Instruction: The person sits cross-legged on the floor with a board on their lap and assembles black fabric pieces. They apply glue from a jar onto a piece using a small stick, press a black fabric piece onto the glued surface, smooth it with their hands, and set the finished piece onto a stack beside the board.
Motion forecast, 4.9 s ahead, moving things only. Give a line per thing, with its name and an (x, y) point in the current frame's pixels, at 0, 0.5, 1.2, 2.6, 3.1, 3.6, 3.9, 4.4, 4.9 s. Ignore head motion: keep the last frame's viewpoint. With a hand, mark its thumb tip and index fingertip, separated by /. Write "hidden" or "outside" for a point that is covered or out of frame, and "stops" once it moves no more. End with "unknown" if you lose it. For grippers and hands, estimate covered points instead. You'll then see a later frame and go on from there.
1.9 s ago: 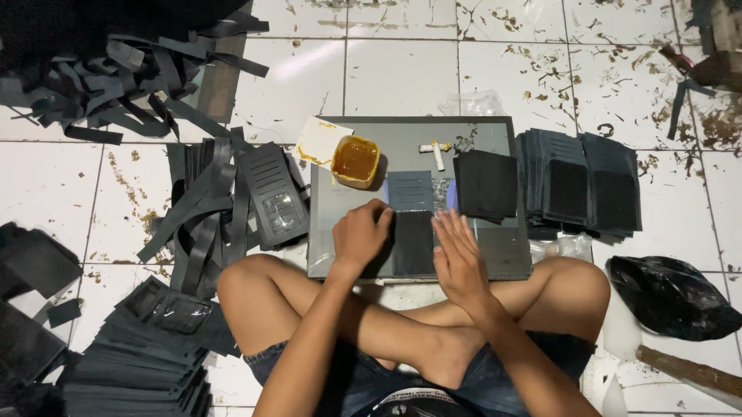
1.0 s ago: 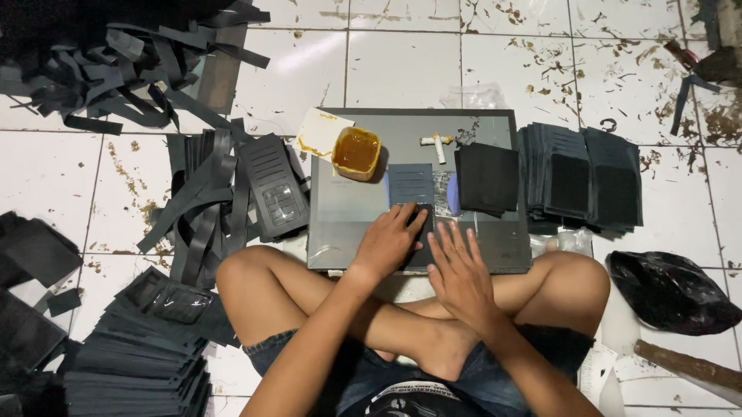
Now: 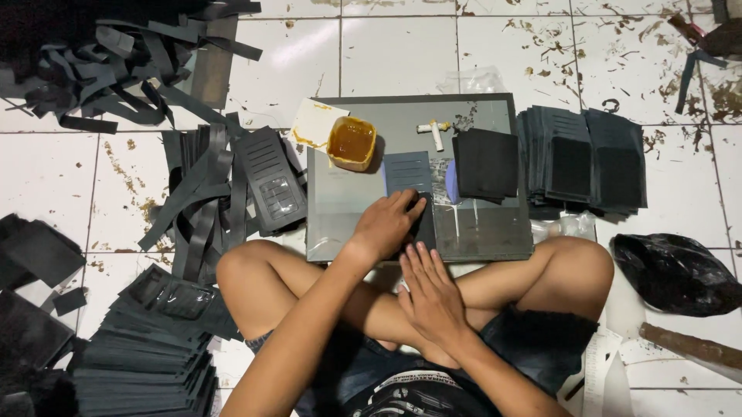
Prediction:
right hand: (401, 286)/(405, 255) (395, 295)/(397, 265) (432, 238)/(436, 208) (428, 216)/(428, 189) (438, 231)/(434, 209) (433, 243)/(433, 217) (431, 233)/(430, 208) (433, 235)/(434, 226) (431, 230)/(429, 220)

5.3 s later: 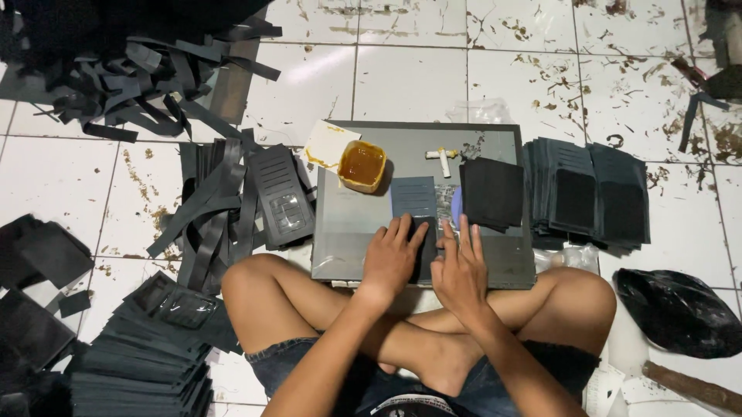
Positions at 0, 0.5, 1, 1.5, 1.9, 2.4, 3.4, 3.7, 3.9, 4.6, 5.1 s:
slotted wallet panel with black fabric patch: (414, 228) (414, 228) (414, 228) (414, 228) (414, 228) (414, 228) (408, 234) (419, 240) (423, 242) (433, 281) (591, 217)
left hand: (411, 245)/(425, 223) (409, 244)/(423, 221) (410, 250)/(423, 221) (384, 249)/(387, 224) (379, 283)/(380, 261) (382, 240)/(395, 229) (382, 245)/(393, 238) (392, 288)/(388, 293) (405, 292)/(398, 288) (413, 311)/(414, 292) (416, 297)/(421, 286)
right hand: (442, 257)/(440, 246) (441, 283)/(436, 271) (434, 301)/(427, 280) (447, 303)/(462, 270) (433, 301)/(436, 277) (411, 264)/(402, 240) (411, 305)/(410, 271) (451, 302)/(451, 291) (443, 294)/(449, 291) (459, 317)/(457, 291) (618, 264)/(621, 237)

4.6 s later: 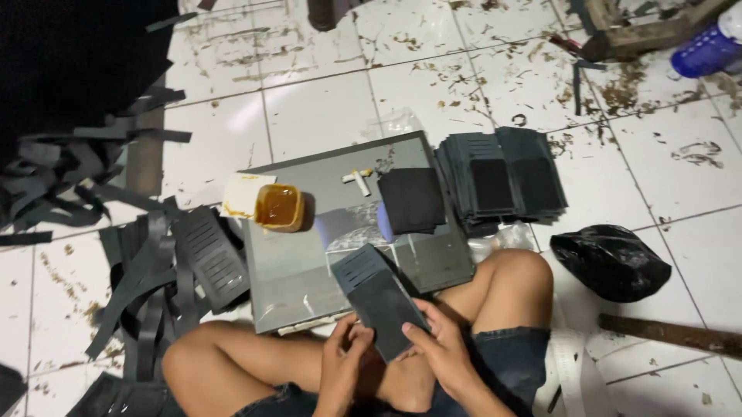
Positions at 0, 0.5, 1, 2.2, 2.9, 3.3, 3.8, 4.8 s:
slotted wallet panel with black fabric patch: (380, 301) (500, 205) (518, 166) stops
slotted wallet panel with clear window: (213, 257) (213, 257) (213, 257) (213, 257) (196, 246) (126, 272) (288, 303) (342, 256)
slotted wallet panel with clear window: hidden hidden hidden hidden hidden hidden (303, 280) (174, 263)
left hand: (368, 337)/(366, 317) (370, 321)/(373, 308) (385, 321)/(388, 306) (215, 310)/(209, 304) (219, 285)/(217, 282) (141, 315)/(131, 306) (279, 363)/(278, 357) (154, 300)/(147, 297)
right hand: (408, 332)/(403, 305) (532, 242)/(530, 217) (550, 207)/(556, 198) (300, 326)/(297, 317) (309, 327)/(309, 323) (308, 330)/(304, 323) (314, 315)/(312, 283) (351, 287)/(352, 257)

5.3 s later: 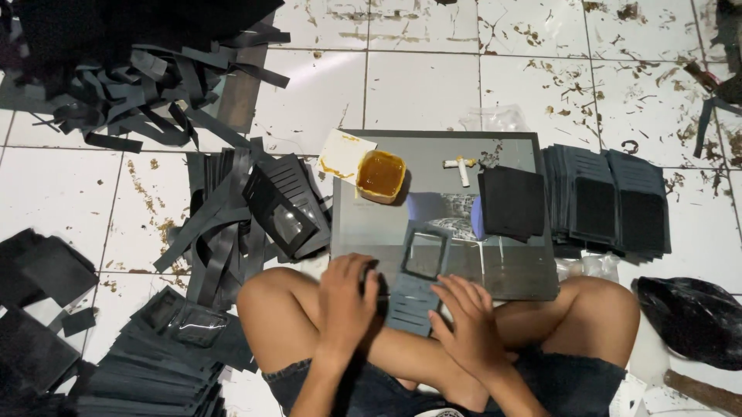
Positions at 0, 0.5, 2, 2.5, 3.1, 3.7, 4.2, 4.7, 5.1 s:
slotted wallet panel with clear window: (419, 278) (440, 263) (406, 238) (402, 233) (400, 235) (418, 234) (420, 237) (429, 232) (429, 232)
left hand: (374, 275)/(370, 258) (452, 279)/(421, 245) (410, 259)/(417, 246) (398, 246)/(414, 234) (385, 241)/(405, 227) (415, 252)/(421, 220) (418, 251)/(420, 222) (422, 249)/(429, 218) (421, 248)/(428, 220)
right hand: (430, 315)/(432, 287) (449, 338)/(447, 313) (432, 272)/(436, 249) (439, 274)/(432, 242) (468, 265)/(460, 246) (459, 263)/(454, 255) (436, 262)/(437, 241) (421, 279)/(440, 235) (422, 276)/(441, 229)

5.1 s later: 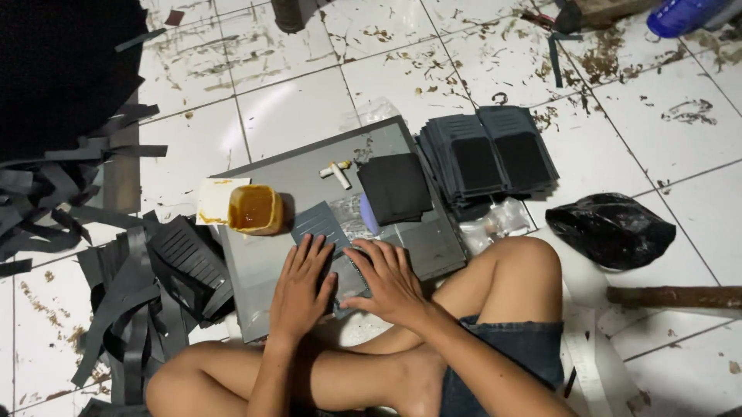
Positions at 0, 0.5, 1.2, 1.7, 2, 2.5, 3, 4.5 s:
small white glue applicator stick: (340, 175) (340, 175) (340, 175) (344, 173) (328, 169) (248, 206) (259, 205) (317, 198)
left hand: (333, 274)/(333, 244) (338, 278)/(325, 242) (339, 271)/(327, 237) (322, 264)/(305, 231) (311, 260)/(304, 230) (322, 267)/(306, 238) (316, 262)/(305, 241) (312, 257)/(311, 237)
right hand: (344, 302)/(344, 248) (347, 291)/(353, 248) (360, 218)/(360, 206) (351, 182)/(345, 165) (340, 173)/(335, 166) (248, 210)/(245, 199) (259, 205)/(261, 200) (323, 183)/(311, 182)

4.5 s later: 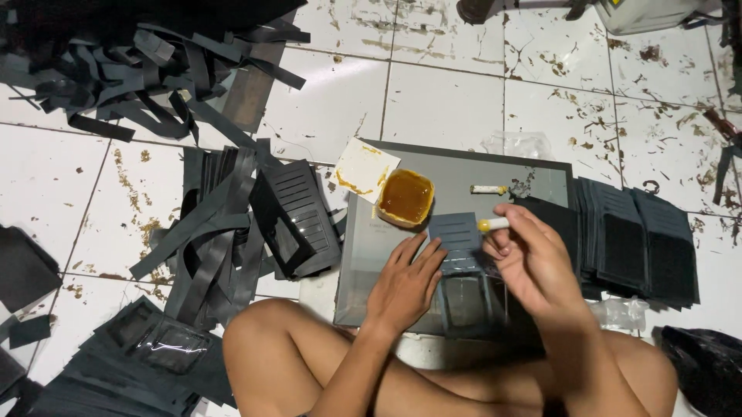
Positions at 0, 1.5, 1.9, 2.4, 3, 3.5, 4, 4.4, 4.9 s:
small white glue applicator stick: (496, 224) (458, 272) (462, 271) (487, 271) (450, 271) (441, 280) (444, 328) (477, 330) (426, 207)
left hand: (440, 270)/(445, 249) (436, 270)/(434, 236) (431, 269)/(433, 236) (437, 268)/(436, 235) (428, 262)/(435, 231) (420, 261)/(433, 228) (424, 270)/(430, 234) stops
right hand: (511, 212)/(496, 205) (460, 284)/(463, 273) (469, 280)/(468, 273) (489, 274)/(489, 271) (452, 274)/(449, 270) (442, 281)/(441, 278) (450, 337)/(443, 328) (492, 338)/(487, 330) (430, 210)/(429, 201)

